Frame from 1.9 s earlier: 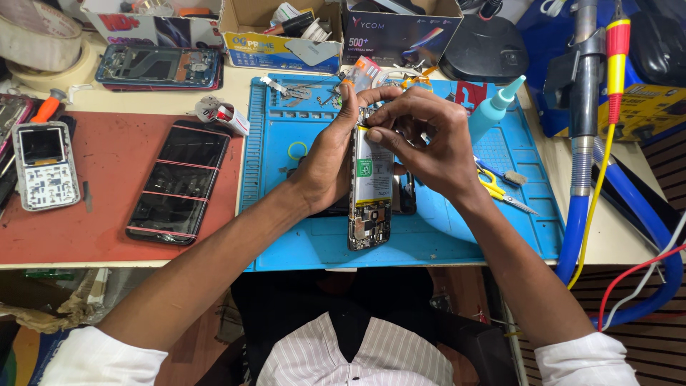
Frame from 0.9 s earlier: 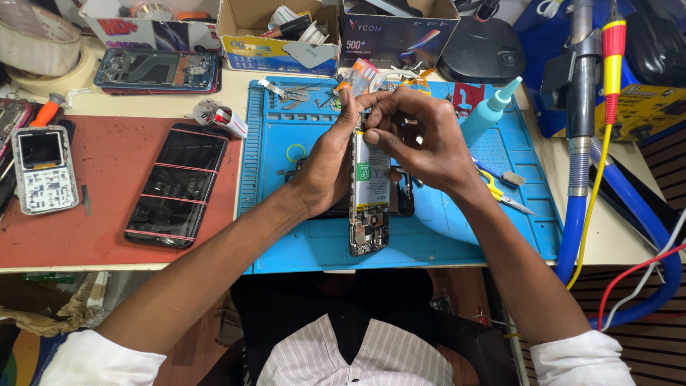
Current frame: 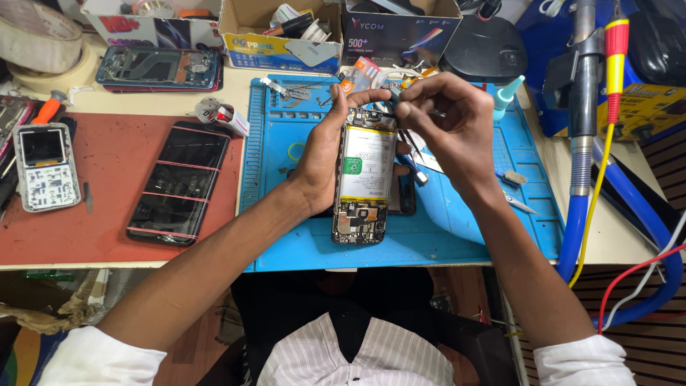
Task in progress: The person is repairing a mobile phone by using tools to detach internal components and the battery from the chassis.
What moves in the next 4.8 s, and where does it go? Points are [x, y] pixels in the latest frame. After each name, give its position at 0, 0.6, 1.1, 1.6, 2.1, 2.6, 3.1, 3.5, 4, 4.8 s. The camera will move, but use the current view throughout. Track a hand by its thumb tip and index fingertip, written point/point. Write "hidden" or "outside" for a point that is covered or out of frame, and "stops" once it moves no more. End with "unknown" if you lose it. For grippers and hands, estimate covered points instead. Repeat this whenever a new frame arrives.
black tweezers: [411, 145] [411, 145] [411, 145] [411, 139] [413, 61] [461, 87] [446, 97] [438, 99] [433, 105] [429, 111]
left hand: [332, 84]/[390, 98] [363, 104]/[380, 107] [360, 125]/[371, 106] [356, 123]/[371, 105] [341, 92]/[372, 106] [341, 88]/[370, 105] [341, 89]/[374, 106] [342, 91]/[370, 106] [348, 94]/[370, 110] [347, 94]/[370, 113]
right hand: [400, 109]/[406, 98] [390, 129]/[388, 108] [425, 95]/[424, 83] [404, 137]/[416, 125] [429, 98]/[426, 77] [427, 96]/[437, 84] [412, 108]/[418, 96] [412, 110]/[417, 95] [418, 110]/[420, 99] [418, 115]/[421, 105]

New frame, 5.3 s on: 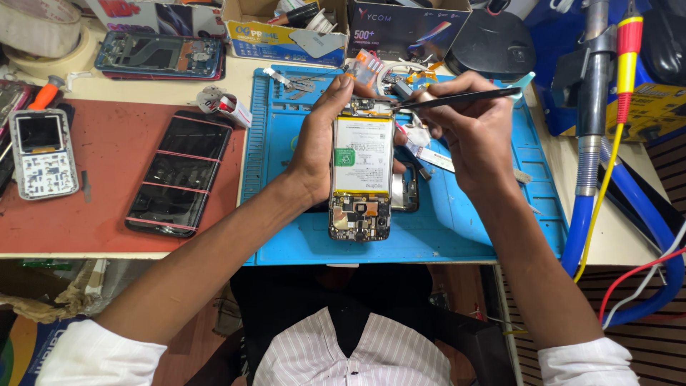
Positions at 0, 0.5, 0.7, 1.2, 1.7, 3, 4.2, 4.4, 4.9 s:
black tweezers: [456, 99] [449, 112] [436, 119] [435, 117] [436, 120] [433, 108] [438, 114] [435, 117] [432, 121]
left hand: [342, 79]/[366, 95] [338, 78]/[368, 94] [338, 78]/[369, 96] [343, 81]/[374, 98] [350, 84]/[380, 104] [346, 83]/[377, 102] [356, 121]/[375, 97] stops
right hand: [427, 104]/[438, 93] [407, 112]/[427, 106] [400, 119]/[419, 117] [399, 119]/[419, 117] [405, 126]/[422, 120] [417, 111]/[426, 105] [416, 114]/[432, 115] stops

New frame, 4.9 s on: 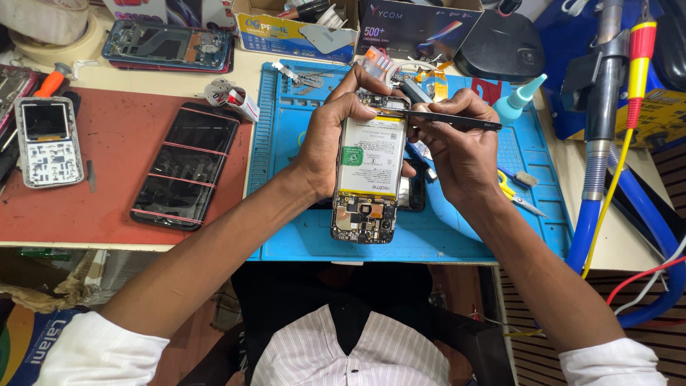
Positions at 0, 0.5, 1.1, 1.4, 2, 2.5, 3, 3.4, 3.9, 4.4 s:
opened smartphone with exposed battery: [370, 167] [369, 169] [369, 171] [372, 174] [375, 176] [358, 140] [393, 94] [407, 137] [399, 93] [380, 72]
black tweezers: [443, 118] [438, 119] [494, 106] [478, 125] [487, 117] [484, 129] [492, 108] [483, 112] [519, 123] [499, 96]
left hand: [366, 114]/[384, 91] [367, 115]/[385, 89] [338, 60]/[387, 89] [342, 59]/[397, 86] [386, 141]/[396, 102] [303, 52]/[364, 55] [329, 58]/[373, 22] [389, 90]/[419, 132] [393, 85]/[403, 57] [389, 135]/[387, 44]
right hand: [429, 115]/[441, 113] [426, 118]/[442, 113] [458, 97]/[472, 86] [435, 105]/[433, 99] [437, 94]/[443, 78] [463, 89]/[431, 88] [447, 84]/[435, 77] [443, 88]/[436, 94] [530, 78]/[515, 53] [456, 103]/[465, 83]

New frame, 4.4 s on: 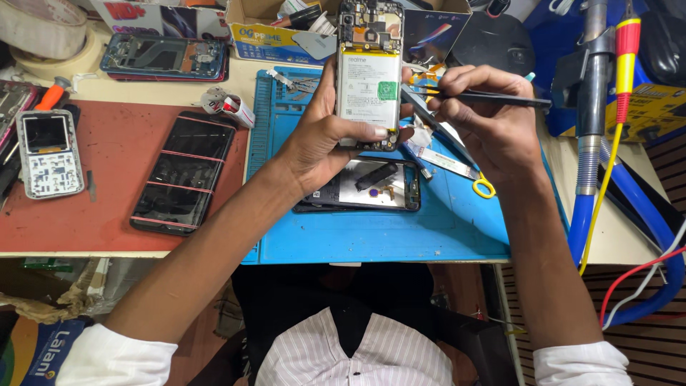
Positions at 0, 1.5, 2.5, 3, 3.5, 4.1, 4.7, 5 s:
black tweezers: [486, 98] [462, 120] stops
left hand: [380, 139]/[375, 50] [372, 137]/[359, 55] [377, 134]/[380, 66] [379, 135]/[385, 70] [376, 132]/[389, 65] [380, 133]/[390, 64] [376, 137]/[387, 69] [379, 135]/[382, 72]
right hand: [444, 106]/[452, 86] [422, 132]/[441, 114] [420, 128]/[438, 119] [421, 127]/[437, 116] [424, 130]/[438, 115] [427, 130]/[440, 114] [423, 134]/[437, 117] [423, 134]/[436, 116]

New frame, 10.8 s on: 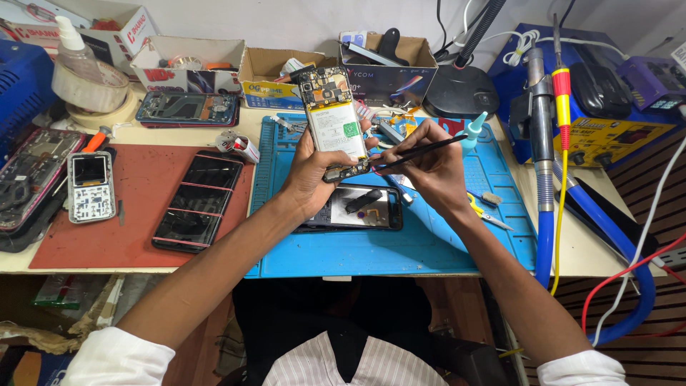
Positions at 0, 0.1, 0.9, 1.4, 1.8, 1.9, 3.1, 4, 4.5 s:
right hand: [389, 154]/[407, 148] [387, 155]/[404, 149] [384, 161]/[402, 155] [397, 151]/[415, 142] [389, 164]/[405, 152] [393, 163]/[401, 154] [396, 158]/[411, 150] [389, 160]/[404, 153] [404, 156]/[415, 144]

